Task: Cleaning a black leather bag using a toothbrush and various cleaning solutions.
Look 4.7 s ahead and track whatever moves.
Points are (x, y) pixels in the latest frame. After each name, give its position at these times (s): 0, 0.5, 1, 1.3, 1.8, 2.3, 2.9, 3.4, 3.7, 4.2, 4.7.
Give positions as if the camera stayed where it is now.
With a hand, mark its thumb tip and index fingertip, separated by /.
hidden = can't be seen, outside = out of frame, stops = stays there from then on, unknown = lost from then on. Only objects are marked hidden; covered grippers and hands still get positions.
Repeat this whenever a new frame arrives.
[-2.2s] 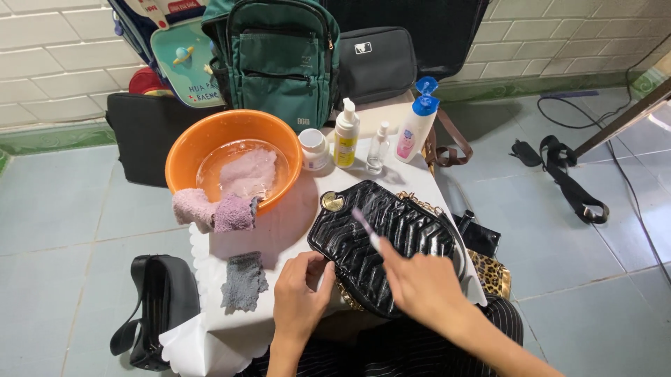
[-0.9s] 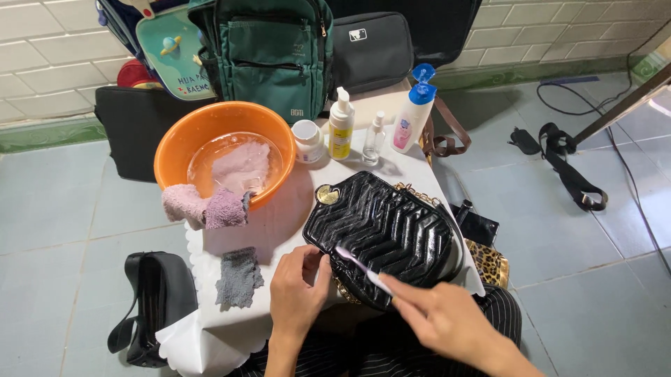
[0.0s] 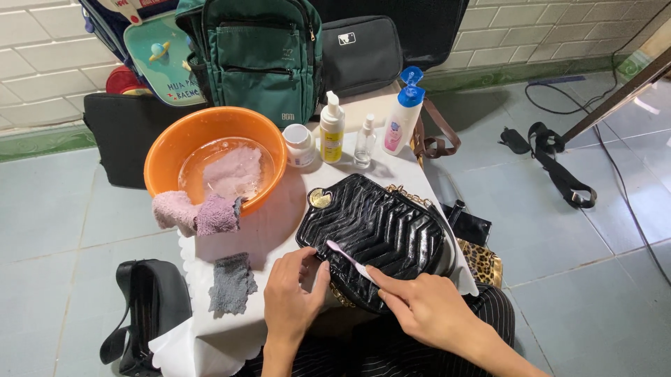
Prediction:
pink and white toothbrush: (360, 268) (383, 222) (348, 219) (376, 220) (386, 267) (402, 271) (390, 266) (392, 263) (391, 275) (387, 305) (414, 260)
left hand: (325, 268)/(314, 253) (326, 267)/(318, 248) (324, 266)/(315, 261) (324, 268)/(316, 265) (328, 269)/(319, 272) (332, 273)/(320, 273) (333, 275)/(322, 274) (334, 274)/(323, 274) (336, 275)/(324, 274) (338, 276)/(328, 272) (353, 297)/(327, 274)
right hand: (387, 296)/(370, 276) (399, 244)/(393, 221) (370, 239)/(359, 221) (399, 244)/(388, 224) (418, 293)/(400, 274) (432, 300)/(411, 277) (416, 292)/(398, 273) (417, 293)/(405, 270) (418, 305)/(403, 280) (420, 333)/(399, 310) (441, 287)/(429, 266)

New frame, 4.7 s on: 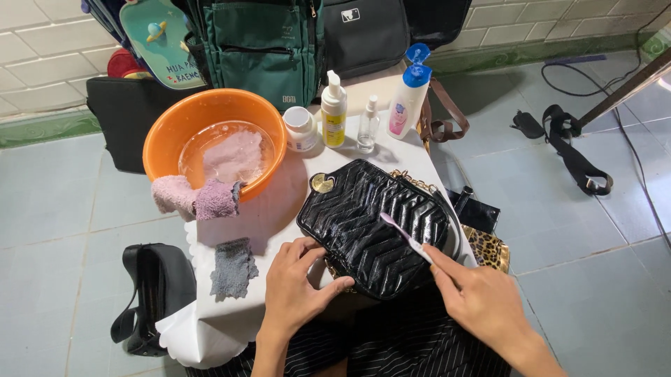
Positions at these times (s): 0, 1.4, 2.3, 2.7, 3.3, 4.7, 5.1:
pink and white toothbrush: (414, 244) (410, 270) (415, 280) (399, 278) (403, 308) (449, 272) (437, 274)
left hand: (352, 280)/(326, 257) (345, 274)/(324, 257) (338, 268)/(325, 260) stops
right hand: (442, 272)/(430, 250) (441, 301)/(422, 277) (450, 310)/(426, 286) (430, 306)/(409, 279) (441, 337)/(416, 313) (477, 301)/(461, 277) (467, 307)/(452, 280)

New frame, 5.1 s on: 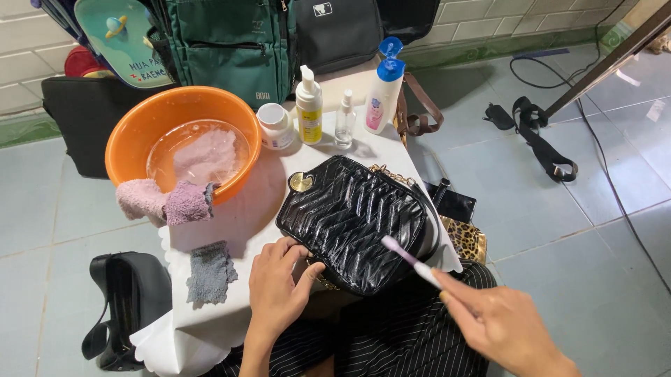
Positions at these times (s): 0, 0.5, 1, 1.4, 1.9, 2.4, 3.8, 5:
pink and white toothbrush: (420, 268) (444, 242) (425, 274) (416, 268) (425, 235) (407, 216) (357, 191) (328, 240)
left hand: (321, 265)/(309, 258) (322, 266)/(309, 258) (322, 264)/(309, 259) (322, 265)/(308, 259) (321, 265)/(309, 259) (321, 266)/(308, 259) (322, 267)/(306, 239) (316, 265)/(302, 250)
right hand: (450, 298)/(435, 272) (478, 270)/(468, 251) (455, 299)/(440, 280) (443, 289)/(424, 268) (446, 261)/(438, 236) (427, 238)/(413, 219) (369, 205)/(368, 191) (350, 258)/(339, 243)

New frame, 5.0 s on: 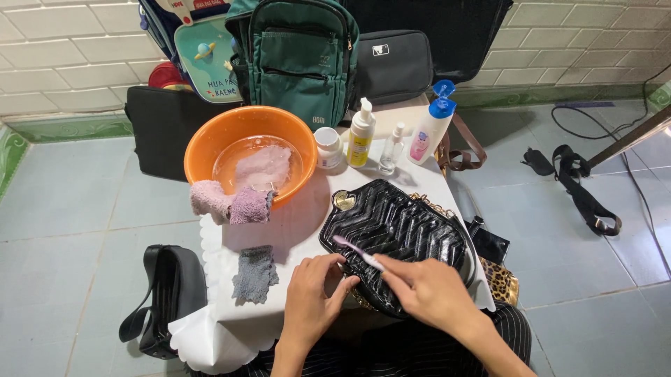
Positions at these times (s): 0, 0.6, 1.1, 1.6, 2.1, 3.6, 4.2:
pink and white toothbrush: (368, 258) (395, 250) (387, 245) (405, 214) (411, 271) (431, 337) (465, 317)
left hand: (355, 280)/(344, 263) (355, 280)/(346, 261) (358, 281)/(350, 260) (358, 282)/(350, 260) (357, 282)/(351, 259) (371, 298)/(354, 262) (370, 296)/(354, 262)
right hand: (389, 277)/(378, 262) (417, 269)/(402, 251) (403, 271)/(396, 246) (417, 233)/(413, 216) (436, 299)/(420, 275) (462, 368)/(441, 337) (495, 343)/(478, 315)

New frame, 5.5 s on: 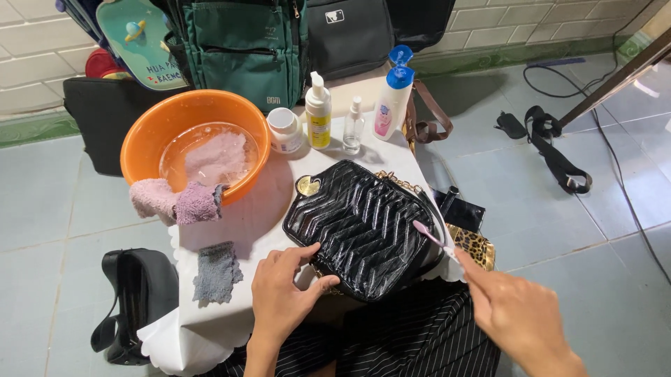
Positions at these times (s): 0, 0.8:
pink and white toothbrush: (448, 249) (388, 275)
right hand: (477, 278)/(461, 250) (412, 301)/(392, 274)

